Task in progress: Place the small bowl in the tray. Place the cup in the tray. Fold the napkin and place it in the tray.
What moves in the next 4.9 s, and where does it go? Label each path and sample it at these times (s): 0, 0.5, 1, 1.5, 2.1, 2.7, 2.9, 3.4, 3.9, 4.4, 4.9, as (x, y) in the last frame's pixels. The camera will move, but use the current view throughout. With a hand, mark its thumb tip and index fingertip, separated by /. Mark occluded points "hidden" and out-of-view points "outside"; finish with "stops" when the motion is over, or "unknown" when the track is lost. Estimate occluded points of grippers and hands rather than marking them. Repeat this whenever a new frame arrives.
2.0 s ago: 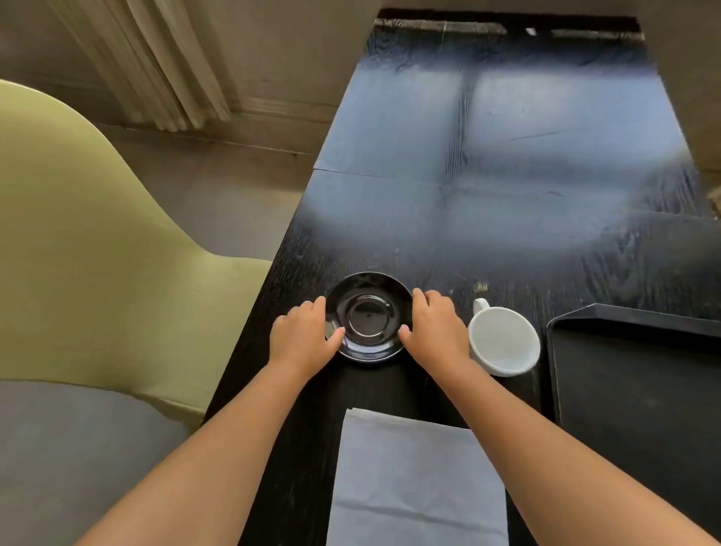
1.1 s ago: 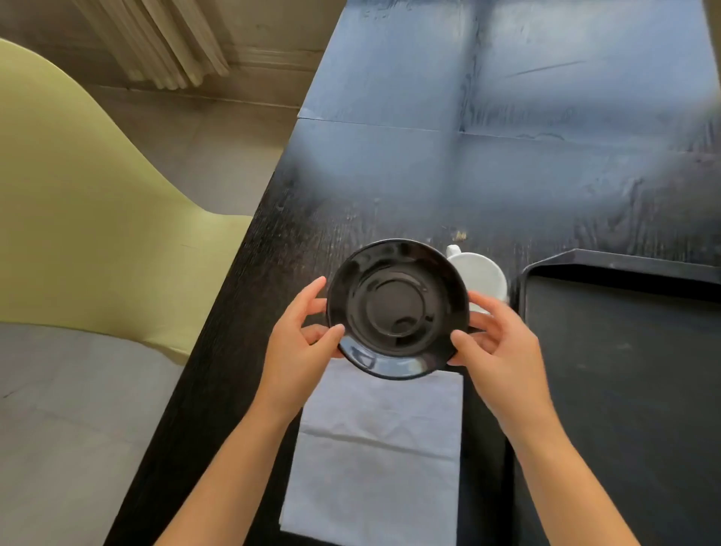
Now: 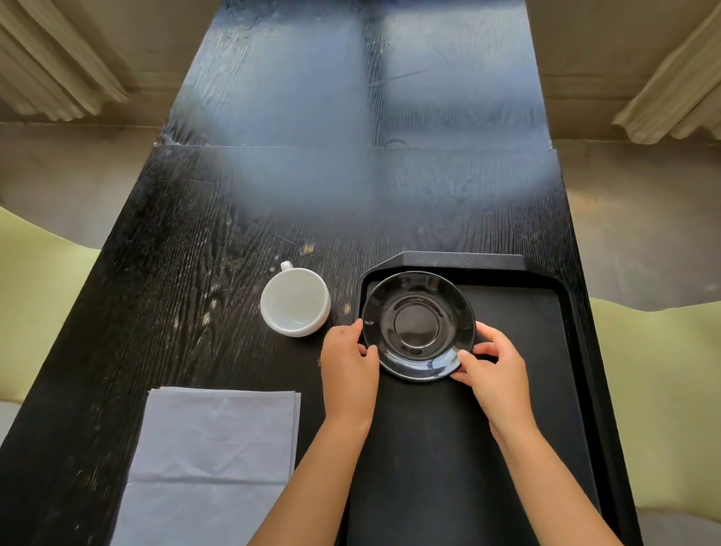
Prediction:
white cup with handle: (295, 302) (295, 302) (295, 300) (346, 422) outside outside stops
white cloth napkin: (210, 475) (210, 475) (210, 475) (210, 475) (210, 475) (210, 475) (210, 475) (218, 477) (203, 496) (232, 451) (225, 452)
left hand: (371, 344)/(357, 311) (336, 350)/(328, 318) (277, 333)/(277, 340) (327, 468)/(329, 459) outside outside outside outside/(166, 526) (99, 533)/(124, 521) (153, 416)/(161, 404) (185, 445)/(200, 399)
right hand: (459, 352)/(469, 322) (437, 341)/(449, 302) (323, 320)/(324, 316) (377, 466)/(385, 456) outside outside outside outside/(265, 544) outside (295, 434)/(298, 432) (242, 453)/(251, 407)

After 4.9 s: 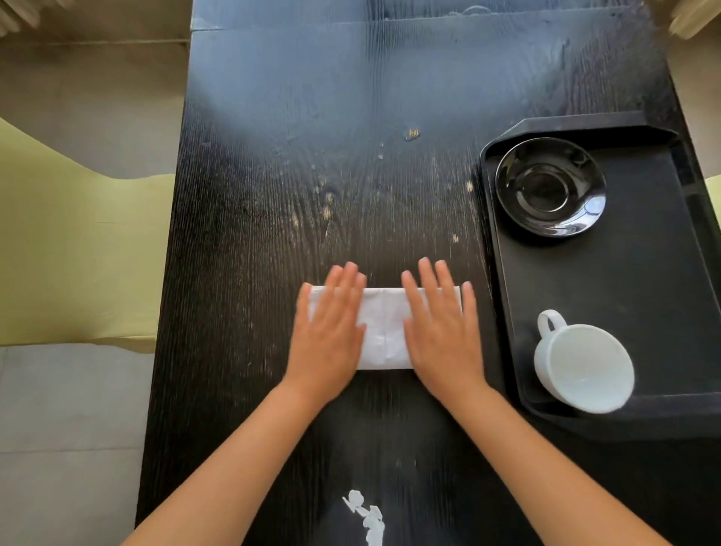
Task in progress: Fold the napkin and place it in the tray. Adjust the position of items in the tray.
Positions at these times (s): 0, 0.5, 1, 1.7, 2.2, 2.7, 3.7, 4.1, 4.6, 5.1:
small black glossy saucer: (550, 187) (550, 187) (550, 187) (550, 187) (550, 187) (550, 187) (550, 187) (550, 187) (560, 200) (563, 209)
white cloth napkin: (384, 328) (384, 329) (384, 327) (400, 324) (643, 254) (655, 267) (642, 265) (665, 260) stops
left hand: (358, 321)/(359, 280) (333, 328)/(323, 290) (320, 333)/(297, 301) (329, 320)/(319, 304) (599, 180)/(636, 193) (680, 220)/(669, 206) (670, 299)/(701, 240) (582, 251)/(586, 205) (572, 273)/(567, 234) (622, 320)/(599, 281)
right hand: (411, 321)/(410, 281) (434, 330)/(449, 287) (437, 327)/(466, 293) (485, 314)/(502, 291) outside (715, 329)/(701, 316) (664, 344)/(684, 305) (608, 253)/(608, 209) (596, 262)/(584, 225) (641, 314)/(621, 293)

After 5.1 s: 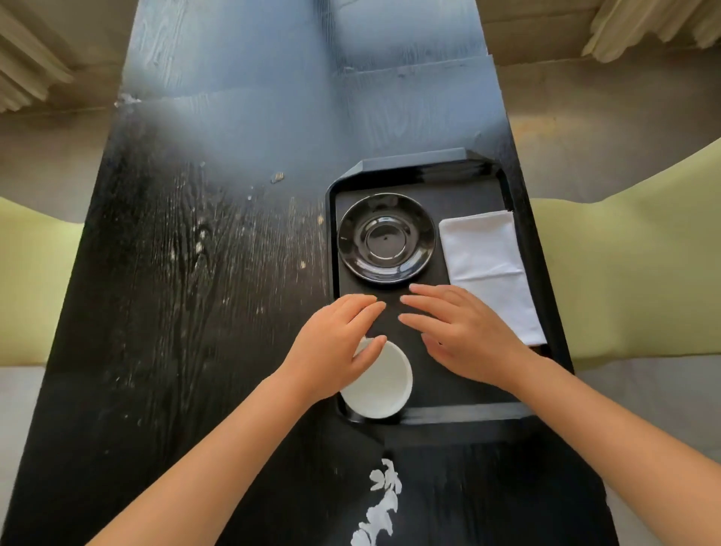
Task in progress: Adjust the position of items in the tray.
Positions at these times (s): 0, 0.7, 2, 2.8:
white cup with handle: (376, 379) (387, 354) (396, 337) (396, 337)
white cloth napkin: (491, 276) (491, 276) (481, 284) (468, 276)
left hand: (385, 335)/(381, 301) (375, 395)/(375, 389) (477, 309)/(514, 271) (464, 303)/(495, 265)
right hand: (429, 330)/(406, 311) (417, 367)/(422, 373) (491, 357)/(504, 315) (474, 341)/(486, 305)

